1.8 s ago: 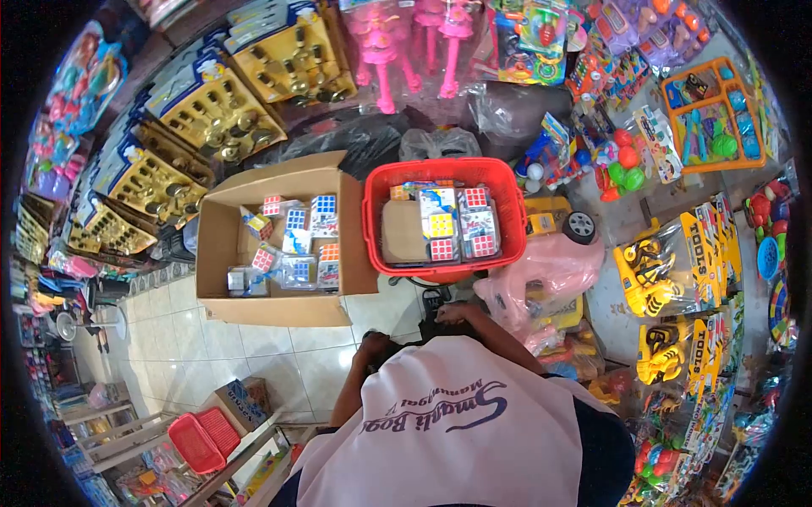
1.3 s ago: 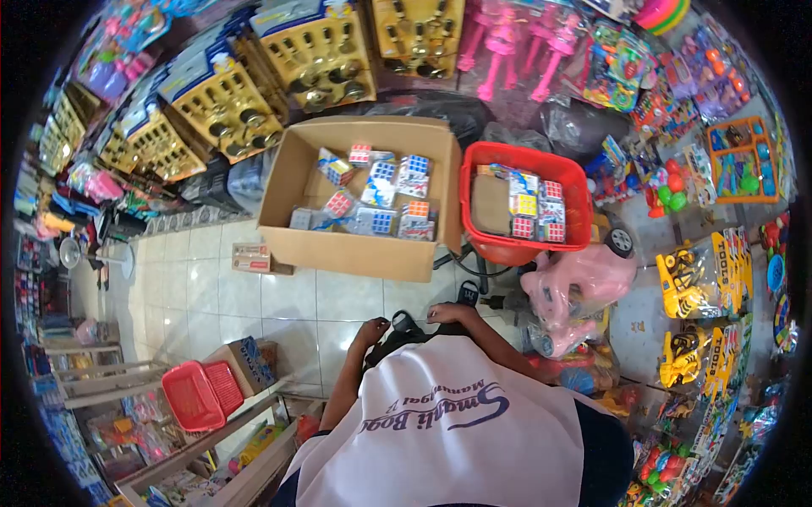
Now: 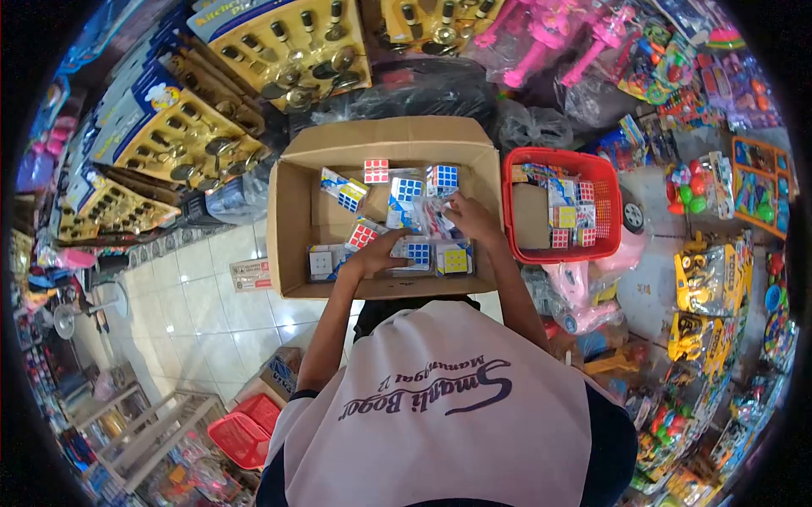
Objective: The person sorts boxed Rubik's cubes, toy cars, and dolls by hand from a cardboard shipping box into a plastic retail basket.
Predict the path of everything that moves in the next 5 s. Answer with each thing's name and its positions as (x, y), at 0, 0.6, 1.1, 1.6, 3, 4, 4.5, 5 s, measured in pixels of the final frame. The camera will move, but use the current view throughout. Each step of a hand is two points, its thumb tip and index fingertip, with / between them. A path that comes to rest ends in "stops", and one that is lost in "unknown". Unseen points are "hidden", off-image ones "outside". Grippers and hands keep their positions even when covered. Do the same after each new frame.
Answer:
packaged Rubik's cube: (433, 218) (393, 222) (388, 236) (418, 243) (611, 224) (602, 174) (583, 191) (574, 196)
packaged Rubik's cube: (452, 259) (450, 251) (453, 237) (471, 231) (617, 217) (609, 203) (601, 202) (576, 199)
left hand: (410, 262)/(408, 229) (383, 223)/(388, 223) (386, 223)/(390, 218) (416, 219)/(423, 212) (621, 207)/(618, 206) (610, 174)/(599, 167) (588, 190)/(586, 187) (581, 192)/(576, 188)
right hand: (443, 212)/(453, 206) (435, 245)/(455, 234) (442, 247)/(460, 234) (491, 247)/(476, 232) (627, 233)/(622, 227) (633, 216)/(630, 203) (624, 219)/(612, 209) (602, 215)/(597, 205)

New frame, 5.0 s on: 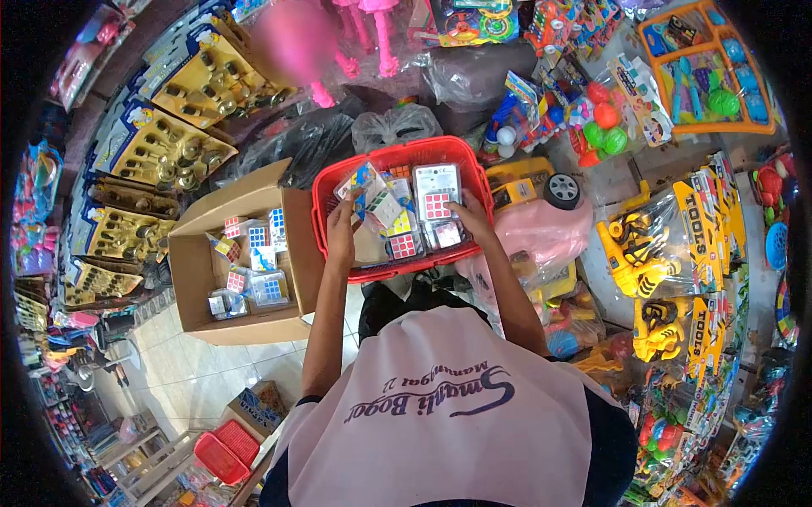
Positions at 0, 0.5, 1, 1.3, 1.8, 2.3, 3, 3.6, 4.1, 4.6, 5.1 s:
packaged Rubik's cube: (372, 199) (366, 197) (371, 186) (400, 189) (393, 197) (390, 204) stops
left hand: (347, 197)/(361, 191) (338, 197)/(353, 191) (351, 194)/(360, 182) (383, 221)/(396, 212) (367, 212)/(366, 193) (377, 224)/(367, 203) (368, 242)/(362, 233) (370, 343)/(367, 338) (305, 363)/(306, 361) (218, 355)/(223, 351) (230, 289)/(219, 271)
right hand: (448, 205)/(449, 194) (449, 210)/(455, 197) (412, 213)/(419, 189) (401, 195)/(409, 182) (400, 203)/(401, 168) (395, 201)/(382, 169) (417, 234)/(420, 223) (405, 316)/(411, 315) (343, 351)/(349, 346) (242, 360)/(247, 364) (240, 291)/(242, 276)

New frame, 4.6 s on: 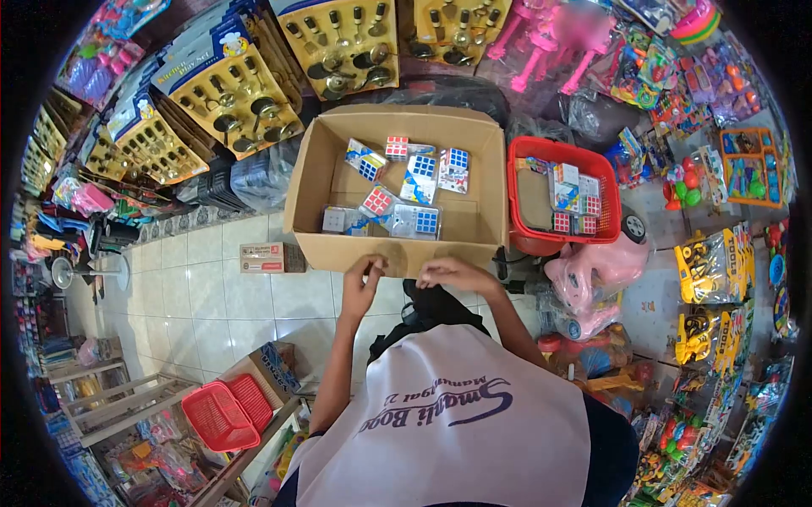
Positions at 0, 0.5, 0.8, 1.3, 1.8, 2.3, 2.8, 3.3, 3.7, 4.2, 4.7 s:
packaged Rubik's cube: (373, 208) (378, 203) (383, 210) (385, 208) (369, 189) (385, 180) (436, 195) (515, 174) (569, 165) (587, 175) (569, 162)
packaged Rubik's cube: (419, 222) (419, 222) (419, 222) (420, 220) (420, 210) (422, 186) (463, 204) (545, 184) (588, 183) (598, 202) (617, 194)
left hand: (380, 264)/(383, 261) (376, 205)/(363, 182) (380, 216)/(369, 199) (381, 209)/(367, 194) (357, 203)/(354, 186) (363, 196)/(375, 181) (410, 201)/(429, 186) (505, 179)/(516, 170) (576, 174)/(579, 168) (592, 179)/(591, 177) (576, 169)/(574, 165)
right hand: (427, 274)/(422, 282) (396, 209)/(398, 196) (383, 213)/(386, 194) (423, 217)/(442, 192) (415, 210)/(440, 192) (426, 176)/(419, 184) (473, 193)/(469, 206) (566, 200)/(554, 192) (626, 201)/(604, 189) (614, 198)/(597, 191) (634, 198)/(616, 190)

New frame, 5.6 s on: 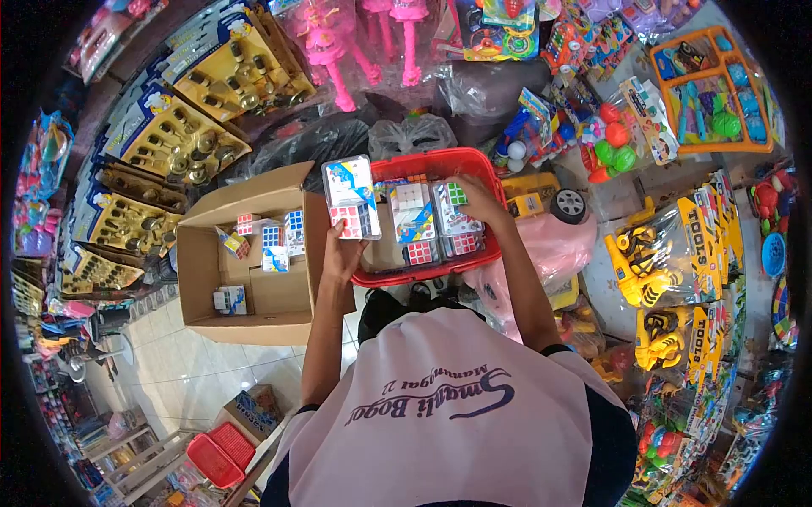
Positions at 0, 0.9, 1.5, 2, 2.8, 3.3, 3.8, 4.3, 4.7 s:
packaged Rubik's cube: (350, 199) (345, 200) (364, 206) (364, 230) (375, 243) stops
left hand: (339, 222)/(354, 206) (341, 230)/(345, 215) (363, 234)/(338, 205) (367, 265)/(364, 231) (377, 275)/(375, 242) (380, 273)/(373, 242) (387, 347)/(383, 342) (325, 374)/(325, 370) (274, 376)/(276, 370)
right hand: (462, 205)/(450, 181) (434, 197)/(432, 175) (368, 226)/(367, 209) (389, 225)/(394, 208) (403, 223)/(400, 200) (410, 229)/(410, 211) (423, 334)/(432, 330) (366, 358)/(372, 352) (308, 379)/(311, 376)

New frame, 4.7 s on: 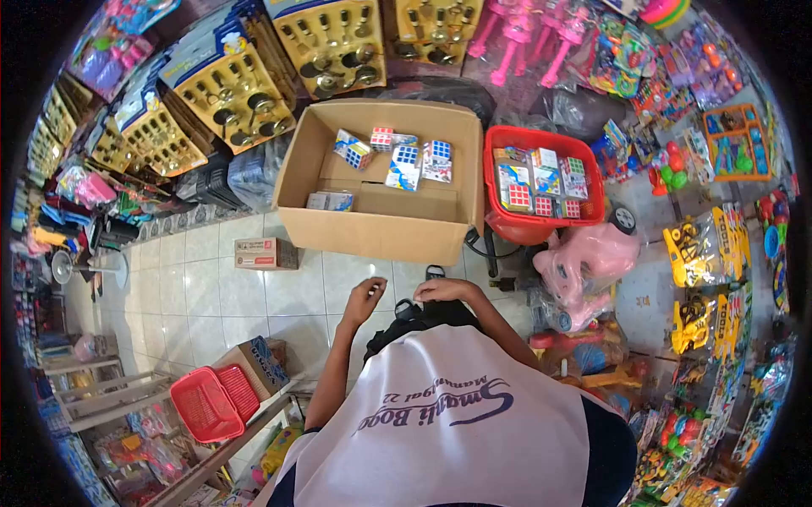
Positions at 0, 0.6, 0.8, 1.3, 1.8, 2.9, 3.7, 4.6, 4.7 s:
packaged Rubik's cube: (330, 202) (333, 205) (336, 210) (354, 199) (352, 172) (393, 145) (463, 156) (553, 172) (551, 172)
packaged Rubik's cube: (353, 151) (353, 151) (353, 151) (353, 151) (353, 151) (349, 152) (408, 145) (530, 168) (528, 169)
left hand: (384, 286)/(384, 281) (328, 195)/(323, 184) (326, 211)/(324, 197) (344, 189)/(337, 181) (341, 153)/(350, 159) (359, 162)/(351, 142) (400, 138)/(405, 120) (536, 169)/(531, 158) (537, 174)/(530, 158)
right hand: (419, 299)/(417, 300) (348, 195)/(356, 188) (349, 197)/(355, 190) (361, 181)/(360, 185) (381, 146)/(367, 158) (399, 149)/(390, 148) (470, 163)/(460, 154) (570, 179)/(548, 168) (568, 178)/(548, 167)

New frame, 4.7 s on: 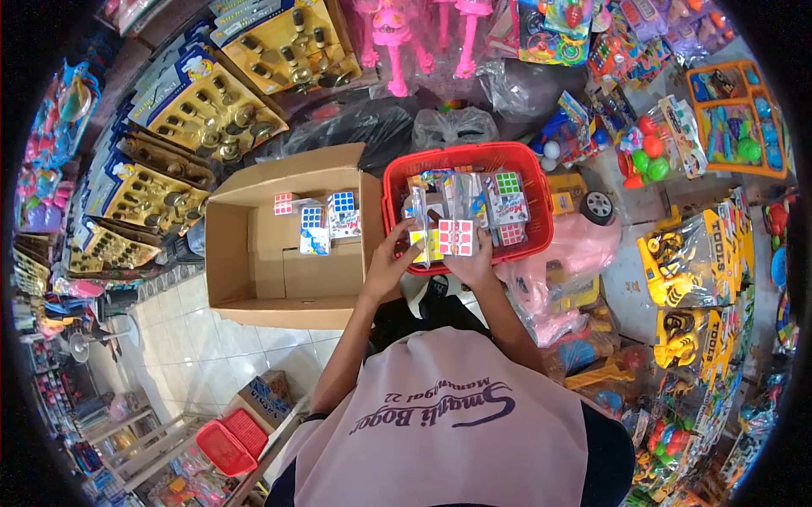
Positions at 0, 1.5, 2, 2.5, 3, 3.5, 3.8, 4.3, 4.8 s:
packaged Rubik's cube: (457, 219) (502, 204) (504, 204) (501, 213) (498, 215) (495, 213) (491, 220) (471, 233) (469, 232)
packaged Rubik's cube: (422, 227) (426, 196) (429, 218) (432, 227) (430, 229) stops
left hand: (420, 246)/(414, 221) (435, 211)/(409, 189) (413, 226)/(431, 197) (426, 231)/(442, 215) (435, 238)/(442, 214) (436, 258)/(442, 210) (438, 259)/(438, 210) (441, 256)/(439, 211) (439, 249)/(436, 210)
right hand: (477, 226)/(449, 216) (514, 216)/(496, 209) (516, 218)/(499, 211) (513, 224)/(501, 217) (508, 224)/(502, 217) (509, 223)/(504, 215) (501, 230)/(503, 221) (481, 247)/(487, 240) (471, 251)/(488, 226)

